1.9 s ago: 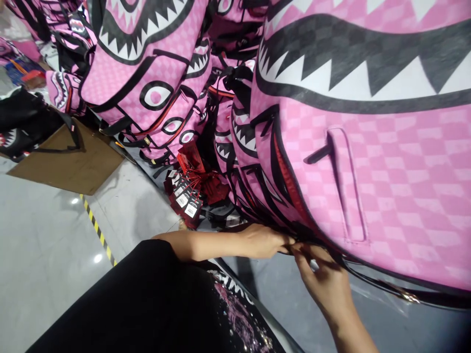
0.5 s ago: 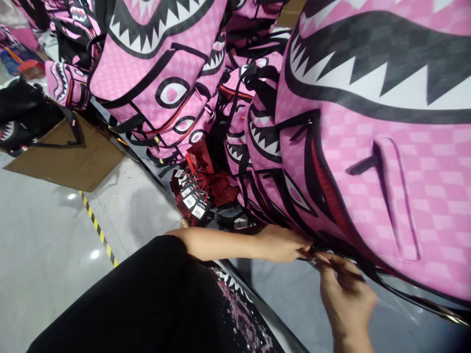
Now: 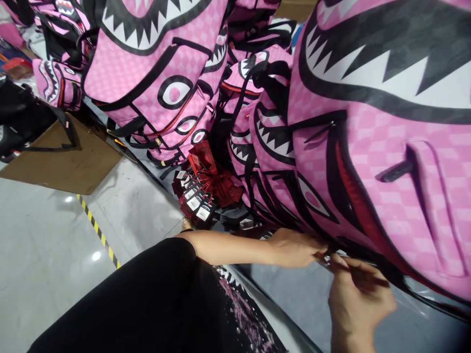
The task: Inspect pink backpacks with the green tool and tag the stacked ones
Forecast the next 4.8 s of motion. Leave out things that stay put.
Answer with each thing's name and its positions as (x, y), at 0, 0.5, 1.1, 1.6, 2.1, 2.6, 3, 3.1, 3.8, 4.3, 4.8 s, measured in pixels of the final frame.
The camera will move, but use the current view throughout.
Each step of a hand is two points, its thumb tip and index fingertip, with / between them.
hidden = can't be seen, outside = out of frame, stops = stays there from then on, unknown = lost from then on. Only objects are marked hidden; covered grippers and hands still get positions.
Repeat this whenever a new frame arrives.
dark red hang tag: (325, 259) (298, 246) (298, 246) (298, 246) (298, 246) (298, 246) (298, 246) (298, 246) (298, 246) hidden hidden
dark red hang tag: hidden hidden hidden (245, 222) (276, 270) (255, 255) (258, 255) (259, 258) (255, 267) (289, 257) (315, 269)
left hand: (316, 254)/(322, 254) (263, 216)/(268, 214) (211, 179)/(214, 175) (231, 182)/(230, 175) (305, 235)/(304, 237) (251, 215)/(251, 217) (246, 233)/(248, 234) (242, 250)/(246, 250) (264, 257)/(270, 260) (314, 234)/(313, 232) (325, 242)/(339, 242)
right hand: (332, 256)/(336, 261) (316, 264)/(326, 258) (219, 187)/(215, 188) (259, 216)/(249, 217) (323, 246)/(302, 242) (264, 274)/(264, 262) (254, 258)/(249, 258) (253, 263)/(247, 262) (263, 255)/(247, 253) (345, 248)/(336, 243) (332, 262)/(332, 246)

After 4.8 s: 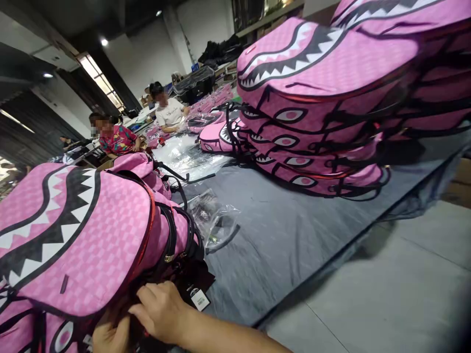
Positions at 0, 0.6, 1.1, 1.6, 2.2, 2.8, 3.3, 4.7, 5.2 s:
dark red hang tag: (140, 333) (140, 336) outside (110, 349) (128, 334) (139, 327) (139, 325) (130, 335) (132, 335)
left hand: (129, 309)/(133, 298) (139, 310)/(139, 304) (115, 331)/(119, 326) (104, 339)/(117, 322) (124, 324)/(136, 317) (137, 315)/(144, 310) (135, 315)/(141, 301) (132, 323)/(137, 315) (133, 323)/(139, 318)
right hand: (130, 322)/(126, 311) (142, 302)/(138, 304) (138, 315)/(118, 331) (124, 319)/(114, 329) (130, 315)/(124, 323) (134, 319)/(133, 313) (129, 323)/(132, 310) (119, 325)/(120, 327) (124, 323)/(122, 325)

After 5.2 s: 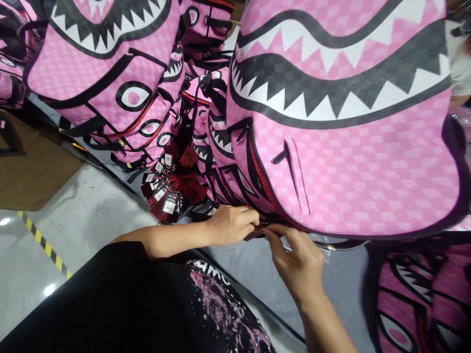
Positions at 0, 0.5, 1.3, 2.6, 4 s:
left hand: (252, 224)/(254, 225) (253, 225)/(255, 227) (194, 187)/(194, 186) (99, 162)/(105, 165) (96, 147)/(109, 145)

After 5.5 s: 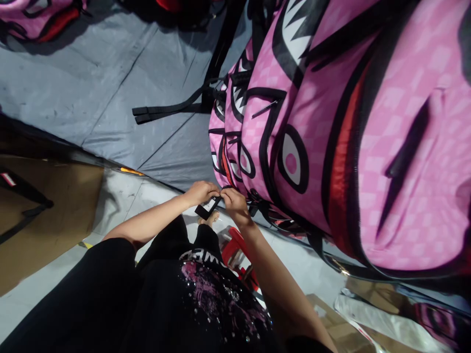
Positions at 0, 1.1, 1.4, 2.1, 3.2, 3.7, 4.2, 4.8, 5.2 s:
dark red hang tag: (207, 208) (206, 211) (211, 205) (217, 206) (236, 217) (229, 212) (236, 219) (246, 228) (253, 235)
left hand: (218, 194)/(219, 195) (214, 195)/(214, 196) (217, 194)/(216, 195) (220, 195)/(218, 192) (231, 198)/(223, 192) (221, 198)/(216, 194) unknown
right hand: (223, 193)/(219, 197) (220, 192)/(217, 196) (222, 192)/(220, 193) (227, 193)/(226, 191) (234, 192)/(234, 186) unknown

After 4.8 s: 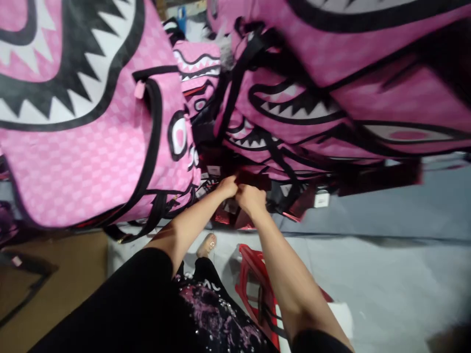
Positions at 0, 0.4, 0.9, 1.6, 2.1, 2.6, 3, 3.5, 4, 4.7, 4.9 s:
dark red hang tag: hidden hidden (155, 223) (150, 217) (155, 220) (135, 235) (140, 232) (141, 234) (138, 228) (143, 229) (139, 233)
left hand: (245, 184)/(244, 179) (227, 216)/(229, 214) (130, 235)/(137, 232) (138, 212)/(143, 213) (143, 226)/(149, 216) (133, 219)/(137, 216) (135, 221)/(142, 222) (136, 220)/(142, 220) (137, 222)/(143, 221) (146, 222)/(149, 220) (144, 221)/(147, 221)
right hand: (244, 192)/(241, 193) (225, 226)/(227, 227) (149, 228)/(157, 216) (150, 221)/(157, 213) (155, 219)/(164, 217) (136, 222)/(140, 221) (147, 222)/(147, 221) (147, 220)/(149, 218) (142, 221)/(144, 223) stops

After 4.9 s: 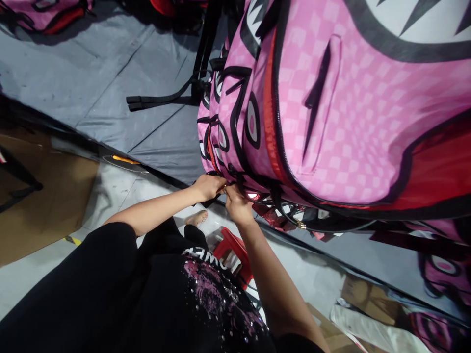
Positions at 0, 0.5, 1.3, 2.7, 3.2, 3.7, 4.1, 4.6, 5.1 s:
dark red hang tag: (212, 200) (215, 196) (198, 199) (200, 198) (201, 199) (206, 198) (218, 200) stops
dark red hang tag: hidden hidden hidden hidden hidden hidden hidden (338, 199) (464, 254)
left hand: (222, 190)/(221, 190) (218, 192)/(218, 194) (219, 189)/(219, 186) (218, 189)/(220, 186) (220, 188)/(215, 191) (219, 192)/(216, 193) (290, 229)/(295, 221) (295, 207)/(310, 197) (300, 212)/(320, 205)
right hand: (229, 192)/(222, 195) (228, 192)/(222, 196) (227, 190)/(222, 187) (231, 190)/(227, 187) (236, 191)/(231, 188) (248, 205)/(246, 201) (327, 194)/(321, 193) (319, 207)/(313, 205) outside

